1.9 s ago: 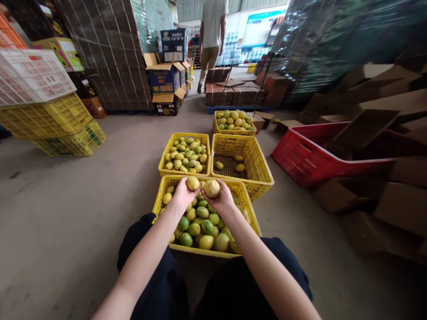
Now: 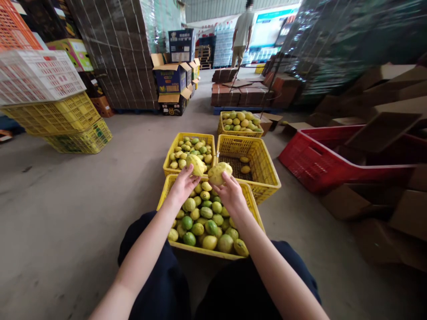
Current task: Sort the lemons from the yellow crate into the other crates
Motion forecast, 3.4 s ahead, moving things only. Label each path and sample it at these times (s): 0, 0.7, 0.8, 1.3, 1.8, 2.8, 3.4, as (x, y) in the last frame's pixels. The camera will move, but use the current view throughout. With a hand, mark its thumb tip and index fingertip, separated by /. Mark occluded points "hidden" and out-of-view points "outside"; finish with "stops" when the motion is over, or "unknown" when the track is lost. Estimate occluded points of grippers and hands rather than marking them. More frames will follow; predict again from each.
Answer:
small yellow-green lemon: (195, 165) (195, 163) (195, 165) (198, 168) (192, 167) (192, 176) (190, 176)
right hand: (221, 171)/(222, 171) (227, 169)/(223, 167) (225, 169)/(223, 167) (226, 171)/(222, 168) (224, 169)/(218, 167) (222, 176)/(215, 170) (213, 177)/(217, 171)

